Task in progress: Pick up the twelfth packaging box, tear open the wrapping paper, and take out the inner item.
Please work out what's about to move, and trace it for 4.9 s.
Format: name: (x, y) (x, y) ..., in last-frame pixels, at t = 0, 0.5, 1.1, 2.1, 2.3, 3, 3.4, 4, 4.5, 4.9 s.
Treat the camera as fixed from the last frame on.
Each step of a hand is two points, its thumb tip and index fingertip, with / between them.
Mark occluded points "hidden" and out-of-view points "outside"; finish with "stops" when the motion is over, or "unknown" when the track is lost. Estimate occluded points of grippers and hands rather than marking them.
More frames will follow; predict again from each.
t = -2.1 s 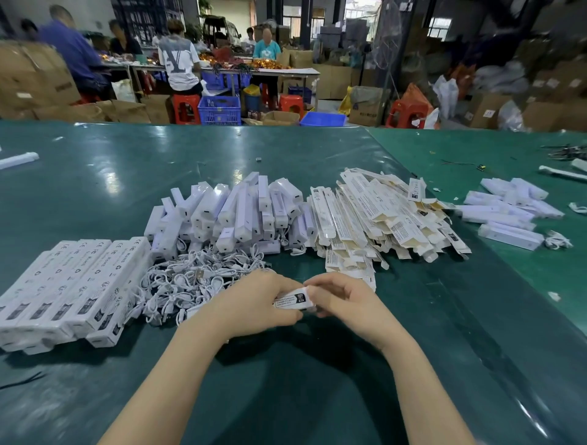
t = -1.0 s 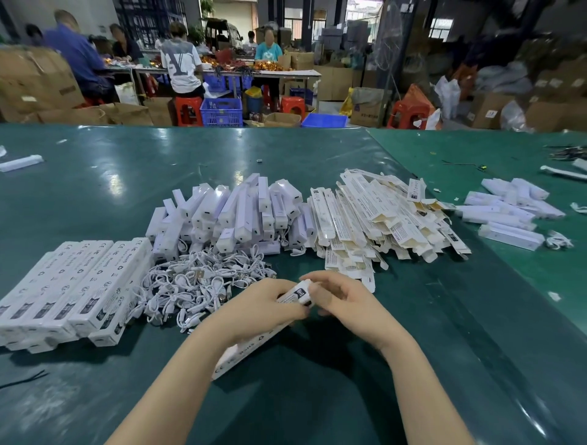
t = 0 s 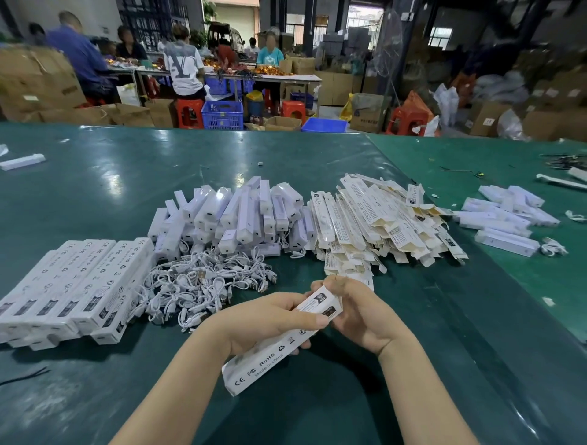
long white printed box: (281, 341) (272, 334) (276, 346) (283, 352) (280, 353) (278, 351) (280, 352) (274, 362) (272, 370) (271, 353)
coiled white cable: hidden hidden hidden hidden (271, 272) (290, 284) (282, 281) (316, 273) (301, 300) hidden
left hand: (329, 320)/(325, 323) (310, 304)/(311, 312) (310, 304)/(303, 267) (307, 306)/(283, 287) (304, 306)/(281, 288) (287, 275)/(283, 278) (264, 268)/(277, 275) (316, 323)/(302, 296) (319, 332)/(302, 299) (305, 305)/(282, 287)
right hand: (323, 287)/(319, 291) (333, 261)/(338, 285) (301, 273)/(294, 273) (277, 249)/(278, 247) (274, 274)/(278, 270) (297, 272)/(291, 269) (287, 274)/(290, 266) (319, 272)/(316, 261) (298, 290)/(297, 293) (299, 286)/(298, 282)

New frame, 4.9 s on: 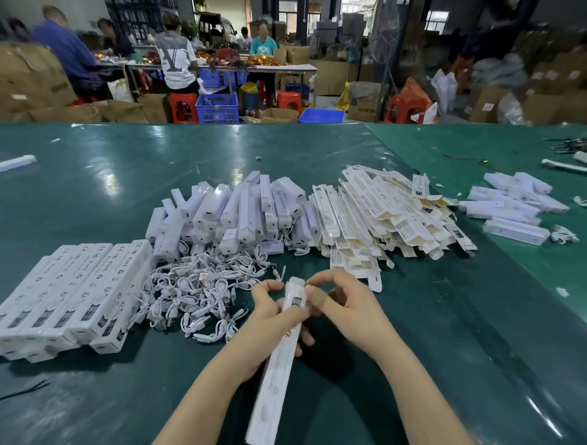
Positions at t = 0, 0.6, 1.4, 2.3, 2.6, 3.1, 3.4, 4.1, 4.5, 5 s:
long white printed box: (280, 358) (282, 366) (278, 370) (282, 378) (284, 373) (286, 373) (267, 338) (140, 285) (171, 304) (172, 280)
left hand: (313, 306)/(288, 288) (316, 303)/(302, 278) (316, 317)/(289, 266) (317, 329)/(301, 274) (316, 322)/(293, 265) (317, 324)/(287, 273) (292, 335)/(276, 313) (174, 265)/(159, 245) (188, 258)/(214, 282) (206, 264)/(134, 220)
right hand: (306, 287)/(305, 282) (305, 278)/(298, 273) (292, 292)/(288, 298) (292, 299)/(297, 309) (294, 288)/(298, 302) (294, 296)/(296, 290) (291, 268)/(298, 267) (254, 283)/(251, 277) (235, 294)/(231, 291) (220, 301)/(218, 287)

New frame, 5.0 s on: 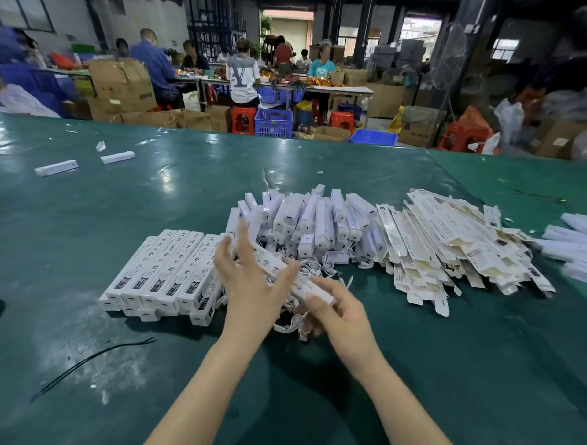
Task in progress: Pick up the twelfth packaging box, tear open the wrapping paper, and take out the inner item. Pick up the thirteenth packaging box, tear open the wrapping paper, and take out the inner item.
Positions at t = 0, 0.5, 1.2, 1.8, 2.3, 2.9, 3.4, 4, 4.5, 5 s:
long white printed box: (278, 270) (314, 294) (216, 279) (202, 284) (191, 276) (210, 269) stops
long white printed box: hidden hidden hidden hidden hidden (398, 233) (401, 243) (429, 271) (379, 334) (369, 334)
flat white unfolded carton: hidden hidden hidden hidden hidden hidden (398, 257) (419, 252) stops
left hand: (297, 262)/(245, 216) (335, 297)/(326, 273) (236, 245)/(217, 244) (230, 248)/(215, 251) (232, 246)/(219, 227) (322, 252)/(331, 241) (367, 270)/(378, 265) (394, 292)/(400, 295) (413, 319)/(409, 319) (395, 289)/(389, 282)
right hand: (304, 296)/(303, 284) (341, 276)/(337, 273) (322, 289)/(327, 269) (315, 294)/(321, 269) (320, 288)/(320, 273) (400, 259)/(396, 246) (452, 267)/(448, 259) (485, 294)/(487, 288) (415, 270)/(409, 260) (394, 274)/(390, 268)

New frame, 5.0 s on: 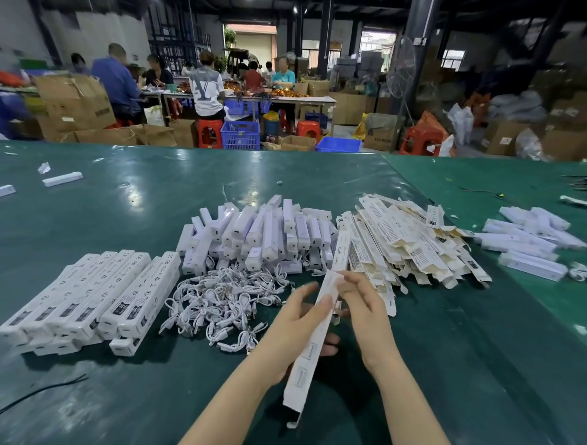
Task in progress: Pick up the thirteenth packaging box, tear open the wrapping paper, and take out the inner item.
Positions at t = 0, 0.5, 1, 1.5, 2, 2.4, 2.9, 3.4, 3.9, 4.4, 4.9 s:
long white printed box: (313, 344) (297, 356) (291, 370) (295, 374) (294, 377) (290, 378) (289, 361) (285, 299) (272, 310) (268, 308) (274, 311)
white stick lamp: hidden hidden hidden hidden hidden hidden hidden (287, 216) (287, 216) (276, 226) (303, 230)
left hand: (333, 296)/(332, 288) (333, 305)/(324, 275) (318, 305)/(325, 298) (319, 315)/(299, 273) (316, 318)/(305, 277) (315, 317)/(306, 279) (279, 288)/(311, 299) (303, 291)/(304, 288) (287, 292)/(290, 292) (280, 290)/(282, 288) (266, 279)/(287, 287)
right hand: (336, 280)/(329, 275) (320, 285)/(322, 267) (314, 289)/(319, 280) (317, 297)/(310, 297) (312, 302)/(302, 298) (300, 300)/(295, 302) (295, 338)/(276, 308) (287, 318)/(283, 315) (300, 259)/(299, 248) (273, 244)/(275, 234) (327, 231)/(328, 227)

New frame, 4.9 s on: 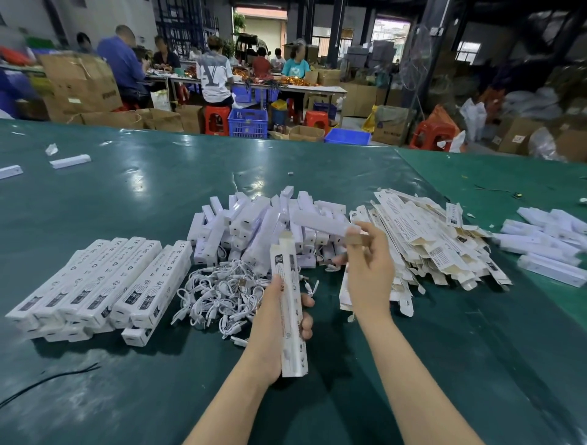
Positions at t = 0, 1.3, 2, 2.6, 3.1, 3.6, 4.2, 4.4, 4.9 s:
long white printed box: (291, 307) (316, 357) (301, 370) (305, 366) (304, 351) (301, 351) (301, 352) (301, 352) (300, 359)
white stick lamp: (326, 225) (377, 286) hidden hidden hidden hidden hidden hidden hidden
coiled white cable: hidden hidden hidden (318, 285) (317, 288) (313, 296) (317, 297) (322, 301) (325, 304)
left hand: (284, 273)/(304, 283) (345, 332)/(330, 339) (327, 314)/(330, 286) (323, 312)/(308, 293) (297, 288)/(288, 284) (309, 287)/(298, 276) (315, 295)/(296, 277) (319, 300)/(299, 281) (321, 304)/(309, 291)
right hand: (351, 227)/(352, 222) (403, 262)/(396, 254) (317, 294)/(309, 302) (319, 274)/(312, 265) (324, 289)/(323, 287) (315, 306)/(318, 302) (320, 301)/(324, 298) (323, 305)/(328, 297) (326, 301)/(324, 296)

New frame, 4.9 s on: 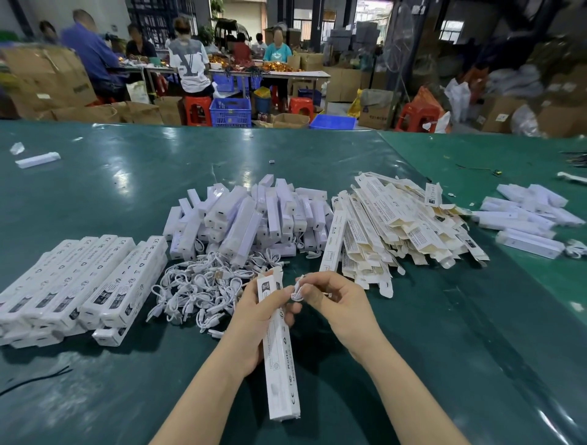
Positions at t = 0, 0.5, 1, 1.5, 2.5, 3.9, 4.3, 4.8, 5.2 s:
long white printed box: (278, 347) (274, 372) (271, 369) (278, 359) (276, 368) (282, 372) (280, 372) (285, 364) (275, 364)
left hand: (296, 291)/(287, 279) (326, 334)/(312, 303) (319, 321)/(298, 287) (287, 281)/(289, 291) (293, 284)/(301, 299) (320, 337)/(309, 276) (315, 332)/(306, 280) (308, 303)/(292, 267) (310, 302)/(286, 269)
right hand: (300, 288)/(298, 283) (302, 287)/(302, 280) (303, 287)/(300, 322) (290, 287)/(280, 294) (293, 286)/(291, 303) (307, 293)/(298, 296) (296, 298)/(296, 302) (297, 289)/(298, 286) (295, 290)/(285, 294)

